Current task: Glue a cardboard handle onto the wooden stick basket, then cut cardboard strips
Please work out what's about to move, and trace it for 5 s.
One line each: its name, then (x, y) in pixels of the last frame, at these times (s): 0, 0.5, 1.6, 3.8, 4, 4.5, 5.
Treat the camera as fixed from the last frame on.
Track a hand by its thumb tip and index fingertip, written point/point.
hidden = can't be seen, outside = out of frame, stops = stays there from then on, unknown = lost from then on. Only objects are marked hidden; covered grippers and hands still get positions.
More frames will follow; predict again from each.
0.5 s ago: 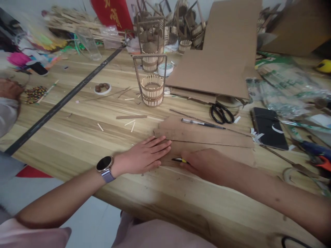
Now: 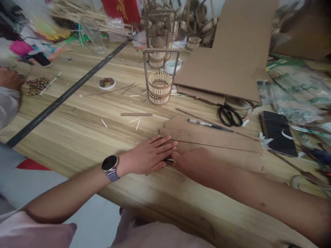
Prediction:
yellow and black utility knife: (172, 161) (172, 161) (168, 161) hidden (224, 141) (267, 157) (267, 157)
left hand: (167, 164)/(176, 149) (166, 164)/(177, 150) (169, 187)/(170, 169) (169, 183)/(170, 171) (171, 173)/(173, 166) (173, 154)/(173, 155) (178, 157)/(174, 155)
right hand: (185, 161)/(178, 159) (193, 164)/(179, 164) (180, 164)/(176, 163) unknown

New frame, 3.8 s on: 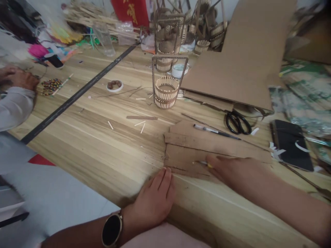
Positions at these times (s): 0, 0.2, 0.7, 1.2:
yellow and black utility knife: hidden (232, 152) (280, 176) (280, 176)
small scored cardboard sheet: (217, 149) (217, 149) (227, 158) (218, 156)
left hand: (172, 189)/(173, 177) (174, 179)/(176, 172) (177, 160)/(177, 161) (182, 163)/(178, 160)

